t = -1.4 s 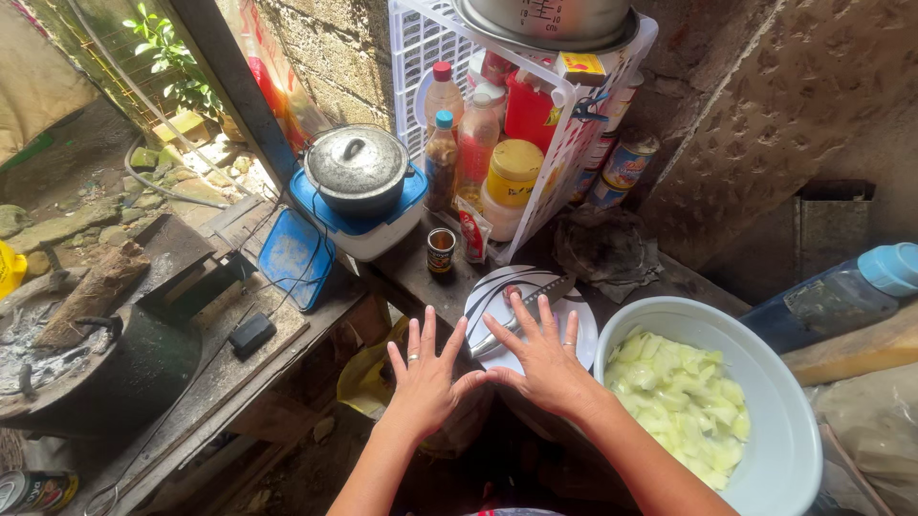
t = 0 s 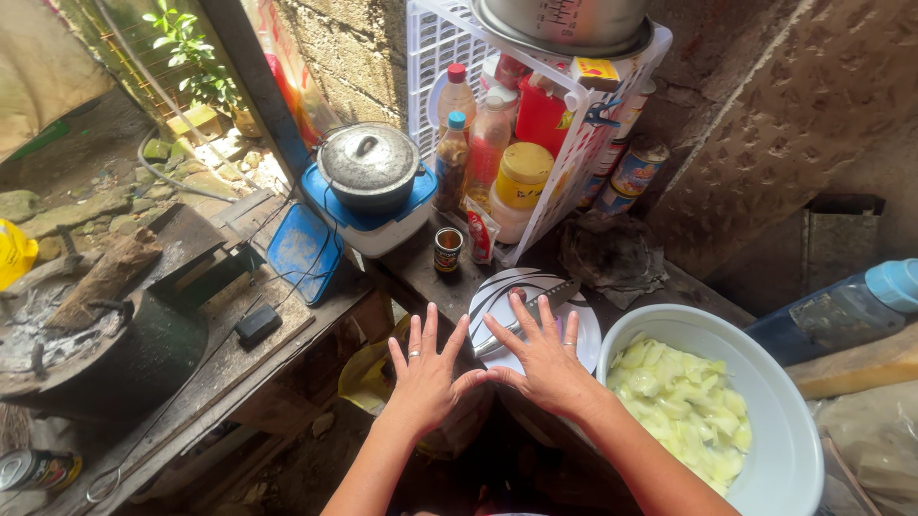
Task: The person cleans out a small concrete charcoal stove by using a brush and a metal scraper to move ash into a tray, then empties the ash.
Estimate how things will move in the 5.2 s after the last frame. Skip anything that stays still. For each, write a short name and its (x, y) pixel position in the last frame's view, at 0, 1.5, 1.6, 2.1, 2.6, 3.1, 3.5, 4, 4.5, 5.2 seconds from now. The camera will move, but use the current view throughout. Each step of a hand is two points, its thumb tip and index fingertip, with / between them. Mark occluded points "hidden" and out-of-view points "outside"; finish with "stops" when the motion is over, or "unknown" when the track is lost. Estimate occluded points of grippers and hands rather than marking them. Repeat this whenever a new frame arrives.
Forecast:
small green and yellow tin can: (40, 470) (40, 470) (40, 470) (40, 470) (57, 459) (97, 464) (430, 315) (492, 300) (449, 297) (449, 297)
short piece of firewood: (103, 285) (103, 285) (103, 285) (103, 285) (103, 285) (103, 285) (103, 285) (103, 285) (103, 275) (139, 258)
left hand: (487, 376)/(464, 318) (160, 499)/(180, 408) outside/(179, 437) outside/(118, 510) (73, 472)/(83, 425) (87, 495)/(109, 415) (170, 428)/(189, 400) (56, 302)/(71, 295) outside/(8, 304) outside
right hand: (487, 380)/(486, 321) (118, 477)/(149, 437) (106, 487)/(140, 445) outside outside (85, 500)/(136, 449) (404, 319)/(432, 313) (475, 303)/(512, 310) (153, 248)/(130, 225) (174, 266)/(160, 231)

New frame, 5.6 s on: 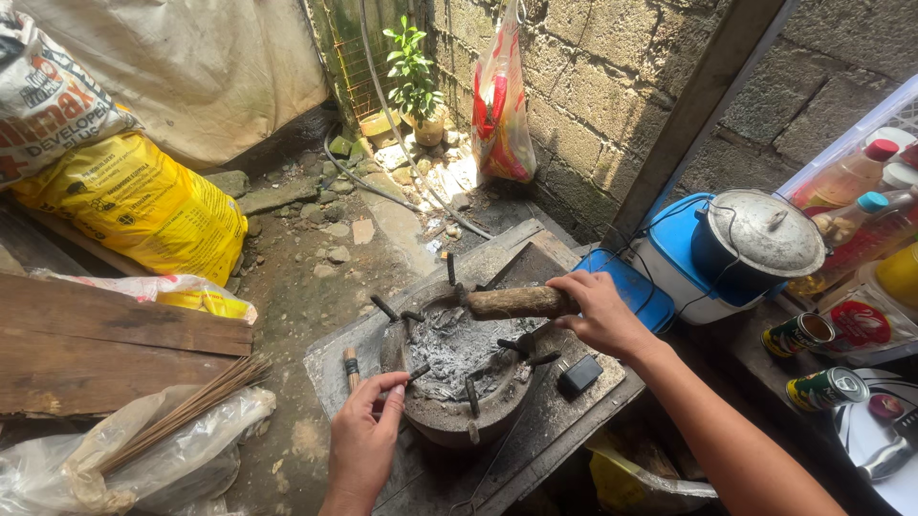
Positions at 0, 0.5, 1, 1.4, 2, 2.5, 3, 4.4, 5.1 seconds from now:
short piece of firewood: (522, 302) (547, 297) (571, 419) (558, 493) (408, 456) (398, 447) (358, 408) (366, 365) (366, 365)
small stick brush with black-banded handle: (353, 374) (353, 374) (353, 374) (360, 391) (322, 379) (338, 390) (321, 354) (450, 272) (519, 282)
left hand: (400, 387)/(406, 375) (393, 401)/(396, 390) (366, 408)/(368, 399) (365, 408)/(350, 403) (327, 371)/(319, 364) (331, 406)/(333, 386) (316, 375)/(315, 360) (309, 328)/(313, 290) (390, 409)/(398, 386)
right hand: (557, 329)/(548, 287) (569, 334)/(573, 299) (586, 445)/(577, 446) outside (418, 497)/(439, 463) (411, 494)/(440, 446) (333, 459)/(372, 444) (462, 325)/(474, 302) (533, 302)/(536, 294)

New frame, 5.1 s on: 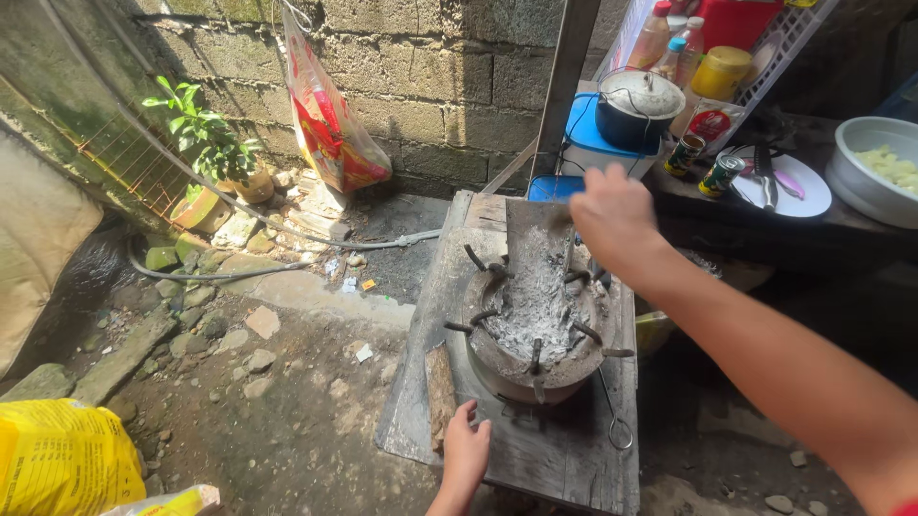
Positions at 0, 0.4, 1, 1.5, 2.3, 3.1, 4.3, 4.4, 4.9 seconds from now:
small stick brush with black-banded handle: (565, 218) (534, 300) (564, 303) (584, 288) (646, 311) (614, 329) (605, 354) stops
metal scraper rod with loop handle: (608, 398) (608, 398) (608, 398) (608, 398) (608, 398) (611, 387) outside outside outside
left hand: (485, 422)/(471, 401) (513, 409)/(502, 407) (503, 444)/(499, 441) (500, 439)/(493, 432) (487, 452)/(469, 440) (603, 438)/(591, 427) outside outside (590, 468)/(594, 466)
right hand: (591, 223)/(587, 216) (552, 284)/(551, 281) (574, 285)/(570, 284) (610, 271)/(597, 268) (682, 360)/(677, 343) (643, 370)/(636, 358) (700, 430)/(697, 402) (698, 501)/(684, 453) (862, 371)/(844, 354)

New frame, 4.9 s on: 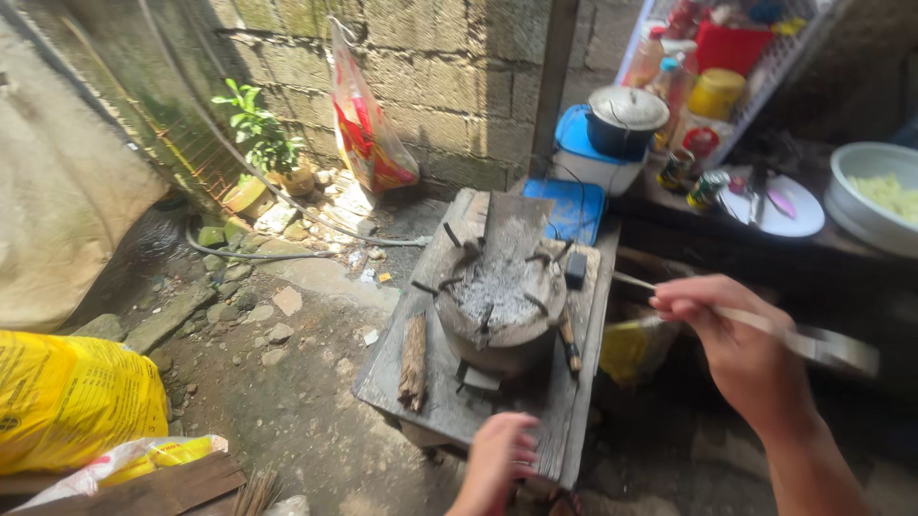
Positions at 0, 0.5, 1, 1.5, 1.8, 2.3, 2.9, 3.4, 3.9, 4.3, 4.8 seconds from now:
metal scraper rod with loop handle: (732, 312) (550, 217) (528, 214) (503, 225) (505, 226) (517, 219) (514, 218) (512, 225) (513, 219) (512, 215) (505, 222)
left hand: (518, 419)/(526, 422) (478, 397)/(459, 396) (475, 400)/(455, 397) (466, 400)/(451, 395) (472, 399)/(457, 390) (469, 398)/(455, 391) (458, 407)/(451, 399) stops
right hand: (678, 304)/(668, 290) (525, 234)/(521, 240) (514, 230)/(521, 242) (491, 233)/(492, 242) (498, 222)/(500, 236) (507, 224)/(512, 239) (502, 217)/(502, 228) (510, 203)/(509, 216) (508, 203)/(511, 217) (500, 222)/(507, 237) (494, 226)/(498, 233)

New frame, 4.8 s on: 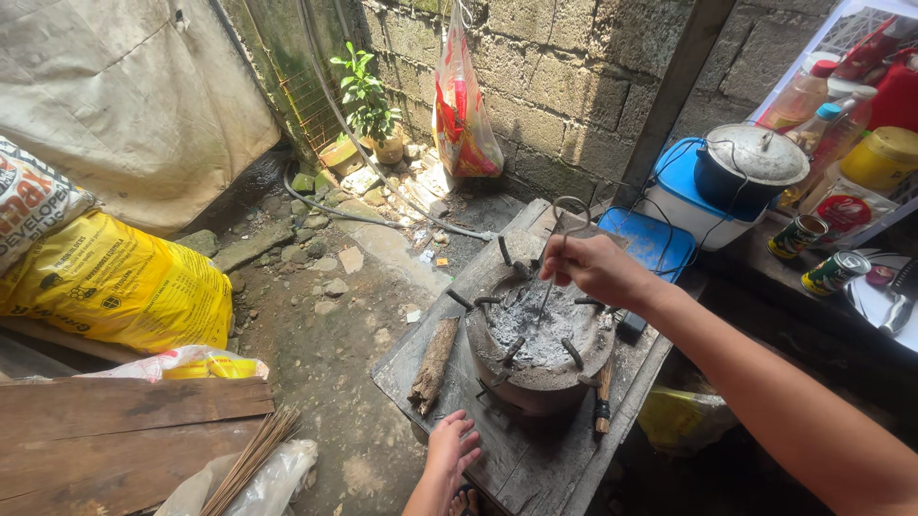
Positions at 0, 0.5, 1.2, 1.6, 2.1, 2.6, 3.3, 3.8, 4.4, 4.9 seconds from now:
metal scraper rod with loop handle: (556, 264) (549, 280) (558, 255) (557, 261) (553, 274) (574, 255) (580, 263) (580, 279) (560, 274) (564, 267)
left hand: (463, 424)/(462, 412) (462, 423)/(462, 410) (466, 425)/(468, 413) (468, 422)/(469, 410) (468, 421)/(469, 408) (468, 422)/(470, 409) (470, 429)/(470, 416) (469, 431)/(468, 417) (448, 427)/(450, 413) (445, 429)/(448, 414)
right hand: (548, 259)/(551, 267) (542, 276)/(546, 289) (550, 251)/(551, 265) (543, 260)/(547, 274) (545, 269)/(547, 280) (561, 250)/(563, 267) (577, 251)/(574, 266) (576, 266)/(573, 277) (552, 267)/(549, 279) (556, 255)/(553, 270)

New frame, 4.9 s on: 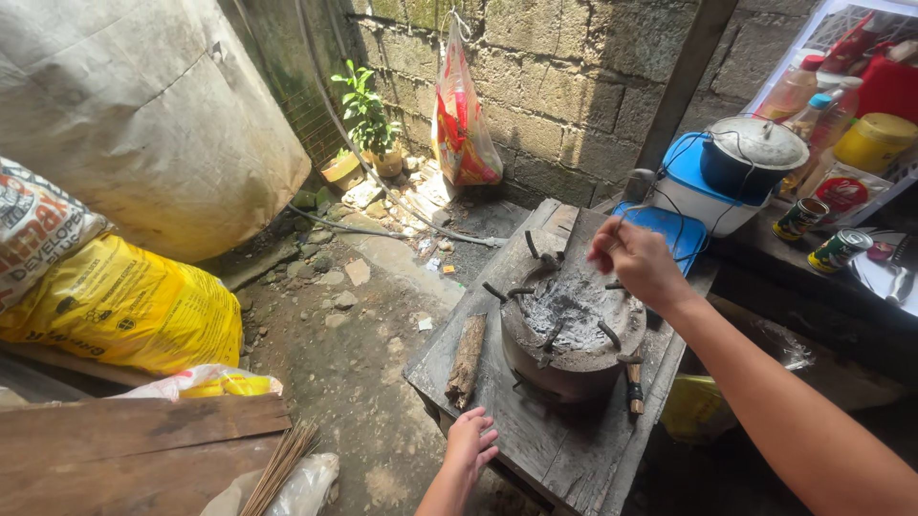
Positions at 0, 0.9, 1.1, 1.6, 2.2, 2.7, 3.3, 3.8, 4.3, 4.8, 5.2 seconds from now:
metal scraper rod with loop handle: (607, 248) (604, 251) (599, 256) (612, 248) (600, 267) (599, 268) (612, 249) (603, 264) (623, 246) (646, 266) (656, 282)
left hand: (483, 421)/(483, 408) (484, 425)/(482, 412) (486, 422)/(485, 410) (493, 421)/(492, 408) (496, 426)/(495, 414) (493, 427)/(491, 416) (502, 424)/(499, 413) (501, 411)/(499, 401) (510, 397)/(512, 394) (517, 402)/(517, 395) (518, 404)/(516, 395)
right hand: (598, 237)/(596, 251) (602, 236)/(600, 247) (600, 237)/(598, 248) (617, 231)/(612, 245) (599, 251)/(597, 267) (593, 259)/(596, 275) (604, 247)/(607, 263) (593, 259)/(596, 267) (619, 240)/(613, 252) (651, 251)/(640, 265) (662, 272)/(653, 283)

